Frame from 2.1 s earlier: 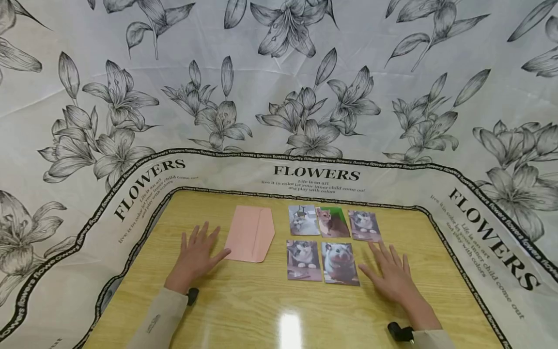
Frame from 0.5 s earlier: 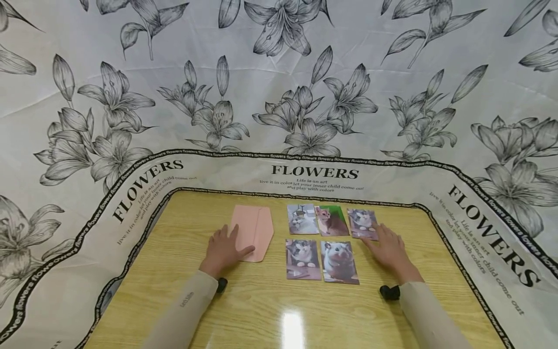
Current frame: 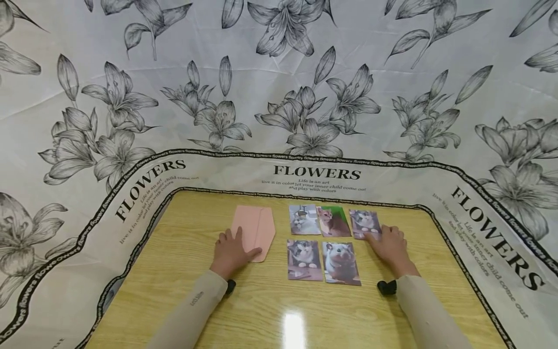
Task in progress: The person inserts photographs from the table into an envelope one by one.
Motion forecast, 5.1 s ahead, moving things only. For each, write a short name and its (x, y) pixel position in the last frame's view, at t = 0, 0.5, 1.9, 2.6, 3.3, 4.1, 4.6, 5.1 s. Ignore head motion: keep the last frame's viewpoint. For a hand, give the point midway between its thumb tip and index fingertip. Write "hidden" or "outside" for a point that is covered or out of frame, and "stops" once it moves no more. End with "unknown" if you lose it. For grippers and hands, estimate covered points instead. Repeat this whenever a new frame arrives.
pink envelope: (252, 233) (252, 233) (250, 231) (252, 228) (261, 225) stops
gray and white kitten photo: (365, 225) (365, 225) (367, 227) (367, 222) (329, 218) (297, 218) (288, 218) (282, 217)
left hand: (259, 238) (257, 237) (247, 237) (250, 237) (259, 234) stops
right hand: (382, 228) (380, 232) (391, 232) (390, 224) (352, 220) (318, 220) (309, 219) (302, 217)

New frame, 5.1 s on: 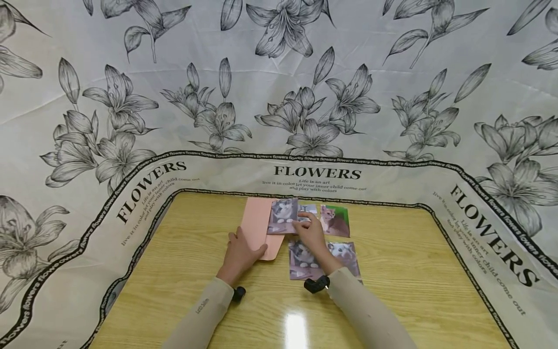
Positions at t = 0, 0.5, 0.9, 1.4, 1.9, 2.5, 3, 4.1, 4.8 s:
gray and white kitten photo: (282, 217) (279, 216) (277, 216) (274, 217) (272, 218) stops
right hand: (303, 217) (298, 218) (294, 218) (289, 220) (285, 221) (280, 221) (280, 219) (317, 222) (346, 223)

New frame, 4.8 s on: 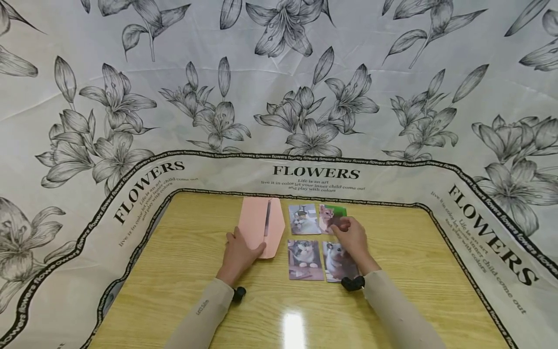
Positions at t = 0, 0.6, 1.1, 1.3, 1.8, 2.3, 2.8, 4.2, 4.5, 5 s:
brown cat photo with green background: (332, 218) (332, 218) (334, 220) (334, 219) (336, 220) (336, 222) (331, 215) (291, 216) (286, 217) (281, 217)
right hand: (345, 223) (350, 225) (349, 229) (350, 228) (354, 227) (359, 225) (353, 222) (313, 222) (308, 222) (302, 222)

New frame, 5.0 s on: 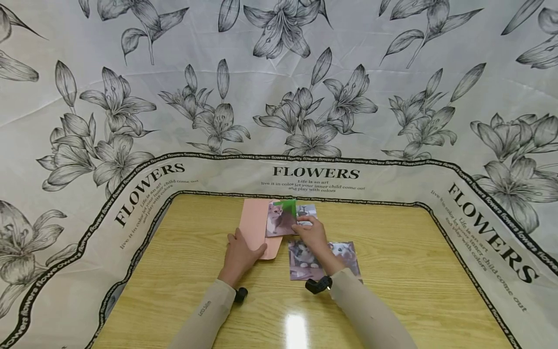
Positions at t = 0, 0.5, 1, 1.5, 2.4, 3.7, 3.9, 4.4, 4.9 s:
brown cat photo with green background: (282, 218) (278, 218) (276, 217) (274, 217) (273, 218) (270, 218) stops
right hand: (302, 222) (298, 221) (295, 221) (290, 222) (286, 223) (281, 224) stops

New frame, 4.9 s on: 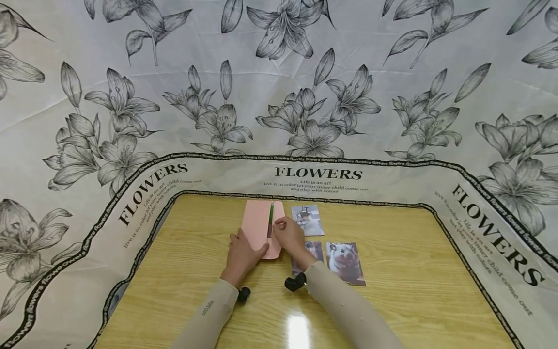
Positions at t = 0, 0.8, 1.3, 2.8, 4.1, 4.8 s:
pale blue-white cat photo: (308, 220) (308, 220) (308, 220) (305, 220) (301, 221) (302, 208)
right hand: (283, 224) (304, 222) (319, 220) (322, 226) (322, 218) (323, 207)

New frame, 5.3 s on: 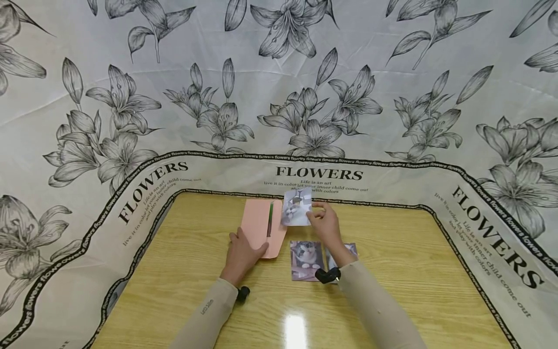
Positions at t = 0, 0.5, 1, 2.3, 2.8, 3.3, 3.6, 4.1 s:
pale blue-white cat photo: (296, 207) (287, 213) (283, 216) (279, 218) (276, 218) (274, 219) stops
right hand: (317, 209) (308, 214) (304, 217) (297, 218) (290, 220) (285, 221) (283, 221) (281, 221)

